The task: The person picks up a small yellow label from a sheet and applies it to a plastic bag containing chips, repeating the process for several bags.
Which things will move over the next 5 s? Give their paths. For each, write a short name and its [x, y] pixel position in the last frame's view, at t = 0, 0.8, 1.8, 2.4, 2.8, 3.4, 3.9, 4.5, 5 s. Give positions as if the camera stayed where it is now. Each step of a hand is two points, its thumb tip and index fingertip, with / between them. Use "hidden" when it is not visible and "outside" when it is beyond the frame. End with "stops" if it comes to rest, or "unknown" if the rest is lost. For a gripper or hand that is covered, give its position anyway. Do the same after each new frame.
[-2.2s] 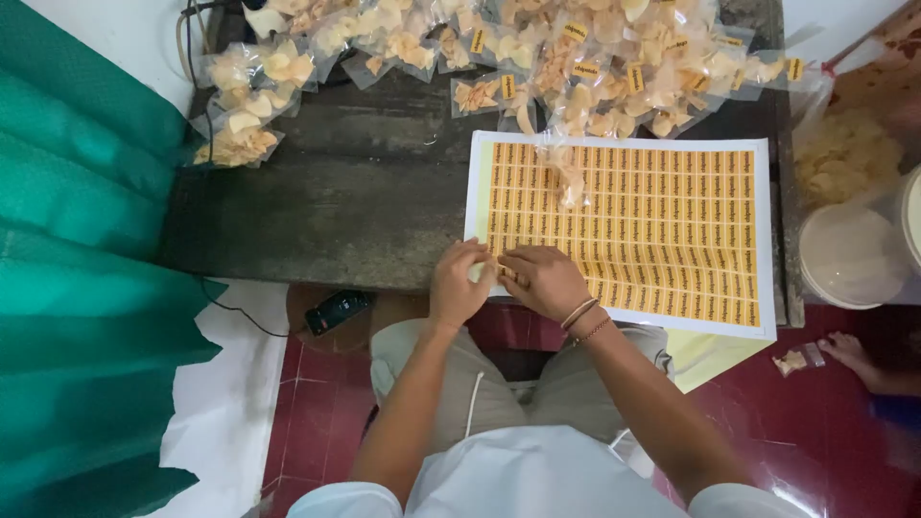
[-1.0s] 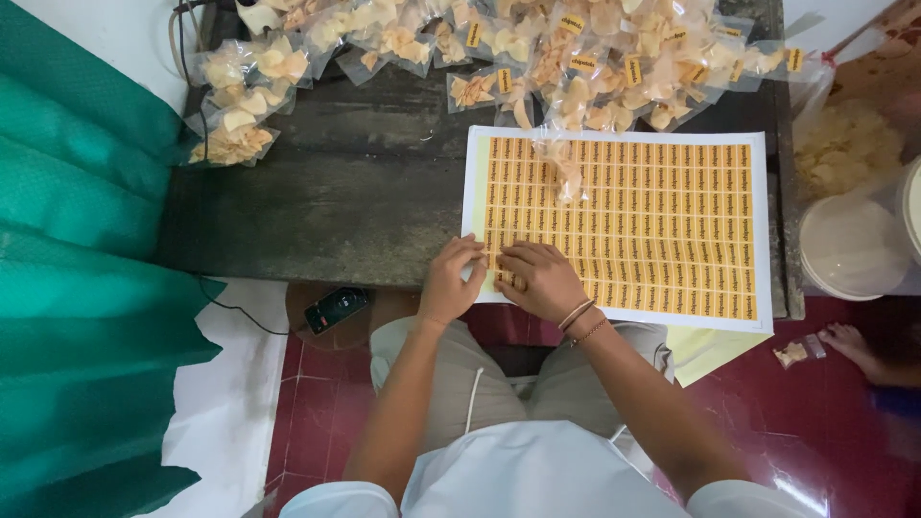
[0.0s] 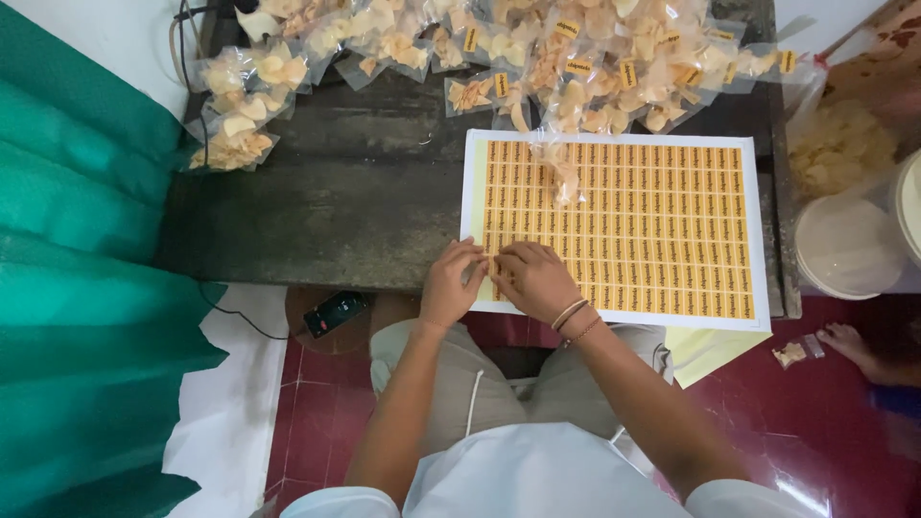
small clear bag of pale chips: [563, 174] [563, 174] [563, 174] [563, 174] [570, 180] [537, 242] [532, 248] stops
small yellow label: hidden [499, 255] [522, 219] [567, 192] [599, 194] [543, 216] [541, 223] stops
left hand: [485, 261]/[486, 262] [464, 252]/[479, 242] [519, 222]/[518, 225] [514, 187]/[514, 189] [559, 158]/[534, 150] [530, 228]/[525, 215] [532, 236]/[522, 218] stops
right hand: [496, 277]/[498, 260] [500, 258]/[502, 257] [541, 230]/[525, 222] [577, 199]/[573, 198] [620, 197]/[611, 196] [565, 215]/[551, 219] [561, 221]/[551, 227] stops

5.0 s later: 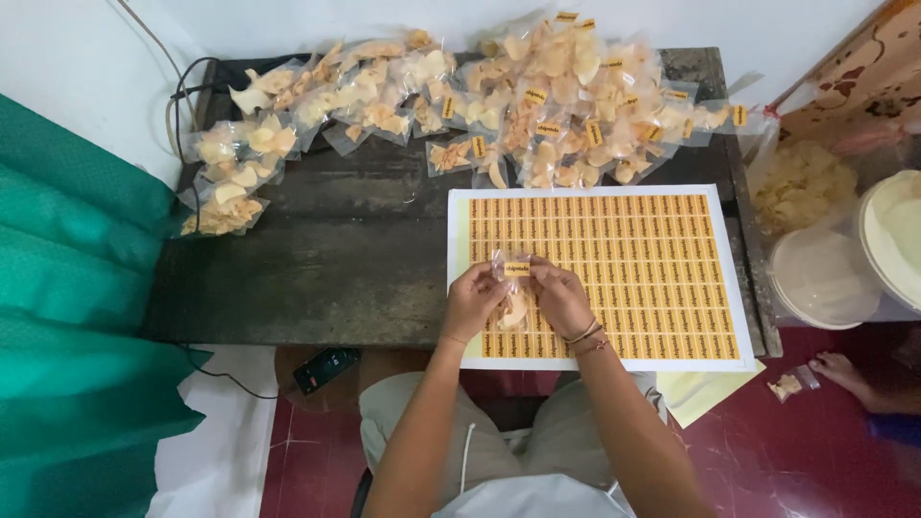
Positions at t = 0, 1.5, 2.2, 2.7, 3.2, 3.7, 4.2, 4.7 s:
right hand: [538, 269]/[527, 269] [535, 273]/[524, 273] [534, 275]/[524, 276] [531, 275]/[520, 276] [529, 277]/[517, 279] [531, 276]/[520, 279] [525, 279]/[517, 286] [523, 280]/[516, 284]

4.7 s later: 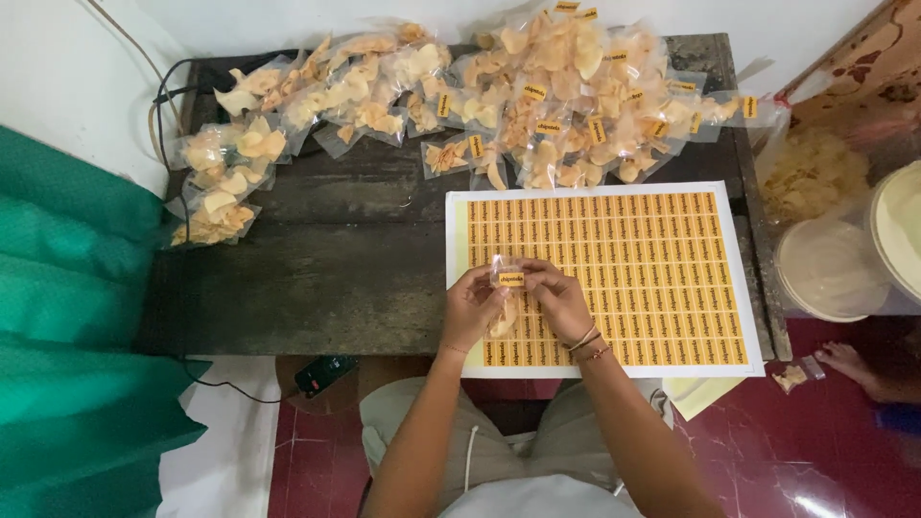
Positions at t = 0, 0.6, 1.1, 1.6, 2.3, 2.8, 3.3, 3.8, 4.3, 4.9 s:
right hand: [524, 280]/[517, 284] [524, 281]/[517, 284] [522, 283]/[516, 284] [520, 283]/[515, 282] [515, 288]/[513, 285] [515, 289]/[513, 286] [514, 289]/[515, 287] [514, 290]/[519, 291] [514, 289]/[519, 293] [515, 289]/[530, 267]

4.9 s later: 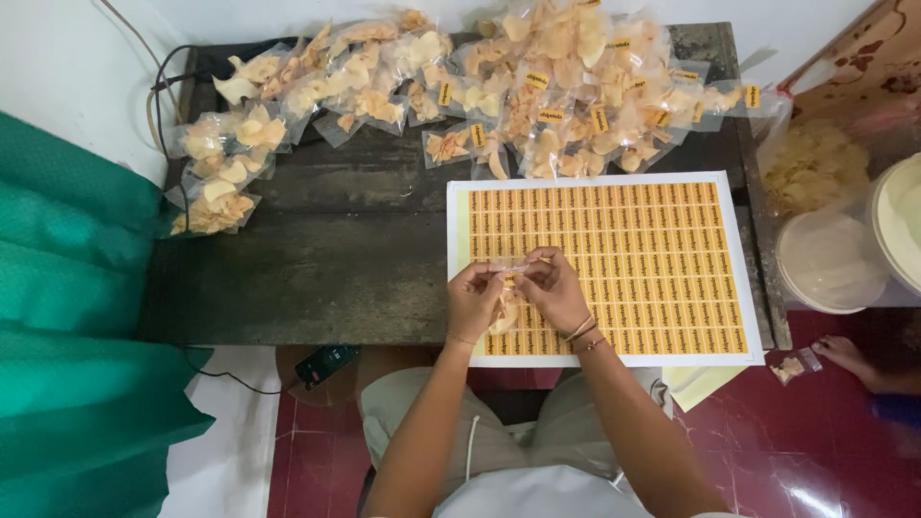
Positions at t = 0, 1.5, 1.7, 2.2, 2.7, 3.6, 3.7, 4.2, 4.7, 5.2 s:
small clear bag of pale chips: [505, 298] [505, 296] [507, 296] [512, 295] [501, 290] [584, 136] [607, 95] hidden hidden hidden
small yellow label: [509, 281] [511, 276] [513, 276] [513, 275] [498, 270] [586, 111] [610, 70] hidden hidden hidden
left hand: [503, 277]/[502, 269] [502, 276]/[500, 270] [502, 274]/[501, 267] [517, 285]/[508, 271] [502, 277]/[497, 260] [493, 265]/[495, 254] [501, 268]/[501, 257] [513, 287]/[507, 257] [495, 354]/[493, 310] [494, 306]/[486, 275]
right hand: [516, 280]/[530, 259] [522, 277]/[528, 251] [522, 274]/[529, 249] [524, 271]/[530, 249] [522, 275]/[523, 252] [603, 125]/[600, 126] [616, 81]/[624, 87] [529, 259]/[543, 219] stops

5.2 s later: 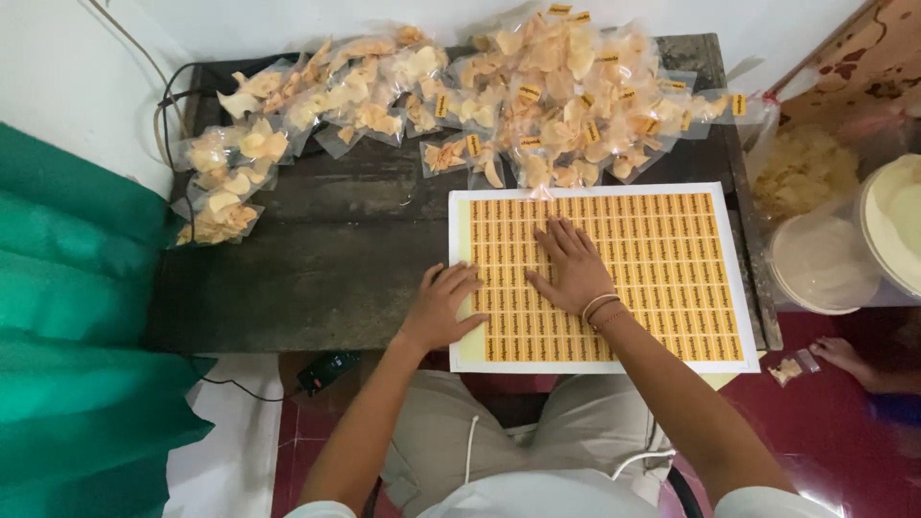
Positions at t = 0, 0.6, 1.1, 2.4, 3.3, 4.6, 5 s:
small yellow label with white back: hidden hidden hidden [481, 290] [499, 274] [535, 244] [533, 244]
labeled clear bag of orange chips: [449, 154] [449, 154] [449, 154] [449, 154] [455, 154] [507, 261] [517, 273]
left hand: [490, 315]/[482, 284] [496, 328]/[480, 292] [495, 318]/[478, 292] [463, 291]/[469, 290] [443, 178]/[440, 149] [506, 276]/[508, 258] [509, 291]/[504, 270]
right hand: [525, 272]/[536, 230] [524, 275]/[535, 233] [488, 318]/[489, 279] [482, 308]/[485, 301] [507, 273]/[505, 273] [551, 246]/[545, 248] [550, 245]/[546, 249]

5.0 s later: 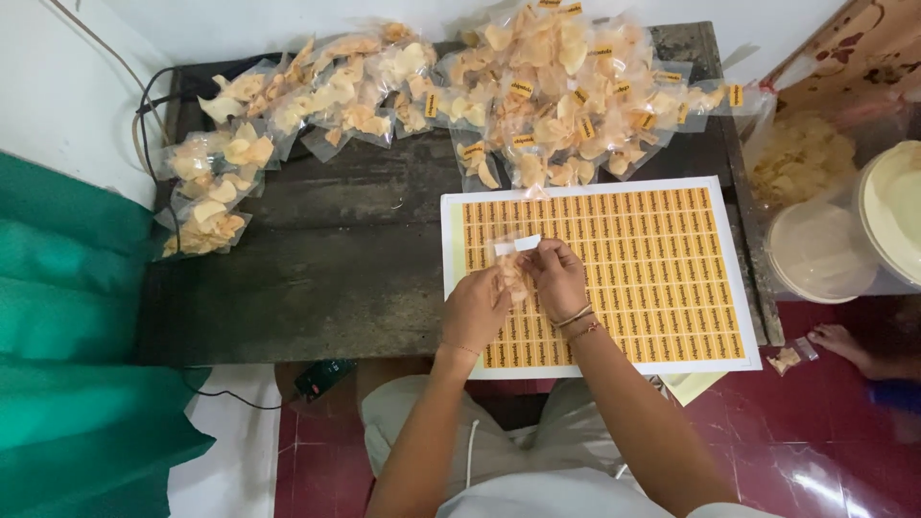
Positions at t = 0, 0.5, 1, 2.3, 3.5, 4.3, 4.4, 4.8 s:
small yellow label with white back: [527, 243] [535, 239] [537, 238] [528, 240] [530, 242] [547, 275] [548, 277] [514, 247]
labeled clear bag of orange chips: [511, 273] [505, 270] [456, 113] [454, 147] stops
small clear bag of yellow chips: [368, 122] [368, 122] [368, 122] [370, 150] [514, 286] [513, 280] [512, 282] [499, 258]
left hand: [504, 292]/[497, 271] [513, 280]/[491, 260] [470, 139]/[455, 117] [375, 160]/[366, 158] [517, 305]/[509, 268] [504, 271]/[505, 260] [512, 266]/[507, 260] [514, 259]/[515, 260]
right hand: [544, 244]/[539, 247] [550, 241]/[546, 246] [552, 240]/[547, 244] [544, 240]/[539, 243] [544, 239]/[542, 248] [530, 254]/[528, 253] [529, 255]/[527, 254] [516, 264]/[511, 255]

